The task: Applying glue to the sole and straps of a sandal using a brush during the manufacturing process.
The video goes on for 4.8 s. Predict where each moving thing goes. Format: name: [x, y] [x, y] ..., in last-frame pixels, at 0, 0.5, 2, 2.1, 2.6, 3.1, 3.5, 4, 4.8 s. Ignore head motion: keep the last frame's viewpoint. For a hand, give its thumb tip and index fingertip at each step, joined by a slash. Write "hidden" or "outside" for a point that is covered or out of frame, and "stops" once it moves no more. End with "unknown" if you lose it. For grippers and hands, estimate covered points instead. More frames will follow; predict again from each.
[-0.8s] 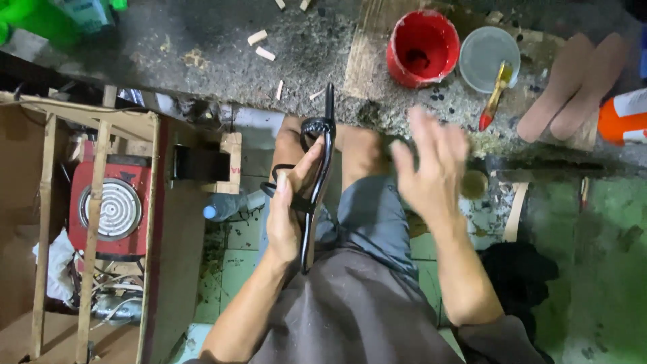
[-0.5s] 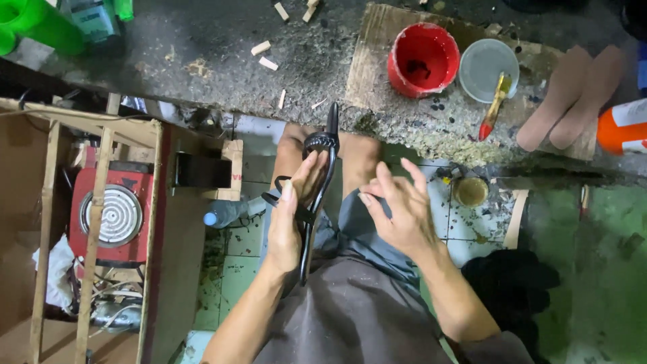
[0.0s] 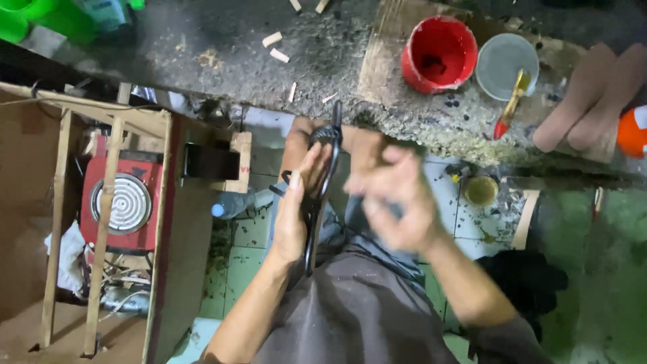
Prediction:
black strappy sandal with tan sole: [321, 190] [313, 175] [337, 162] [338, 161] [350, 166] [350, 190] [358, 204] [357, 206] [367, 210]
left hand: [299, 176]/[319, 146] [270, 161]/[303, 133] [280, 151]/[322, 135] [272, 154]/[319, 134] [276, 169]/[323, 129] [272, 201]/[321, 153] [279, 214]/[324, 166] [278, 218]/[325, 170] [289, 222]/[335, 174]
right hand: [379, 179]/[385, 142] [472, 68]/[445, 81] [452, 53]/[501, 26] [471, 53]/[472, 37] [334, 241]/[323, 209] [342, 283]/[323, 251] [327, 298]/[313, 273] [344, 276]/[336, 242] [342, 282]/[336, 250]

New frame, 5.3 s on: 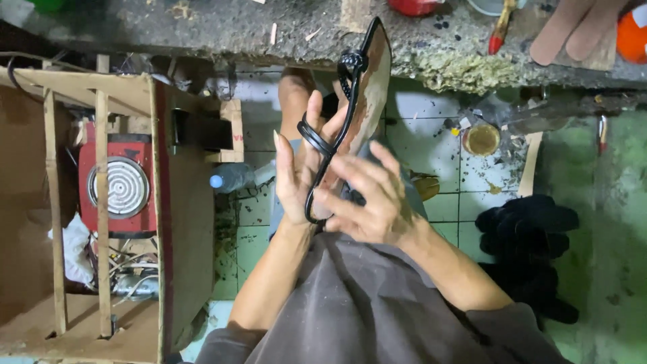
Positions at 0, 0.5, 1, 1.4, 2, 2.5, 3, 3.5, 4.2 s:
black strappy sandal with tan sole: [351, 126] [288, 122] [294, 73] [310, 80] [334, 94] [331, 99] [345, 131] [352, 141] [348, 149]
left hand: [278, 138]/[318, 96] [215, 133]/[264, 91] [220, 103]/[256, 67] [243, 114]/[262, 64] [267, 107]/[294, 70] [264, 98]/[304, 73] [297, 101]/[333, 96] [320, 102]/[350, 115] [322, 101]/[349, 119]
right hand: [327, 220]/[319, 185] outside outside/[427, 2] [323, 180]/[297, 138] [331, 186]/[306, 155] [337, 156]/[316, 115] [320, 183]/[299, 154] [322, 180]/[304, 149] [318, 173]/[301, 141]

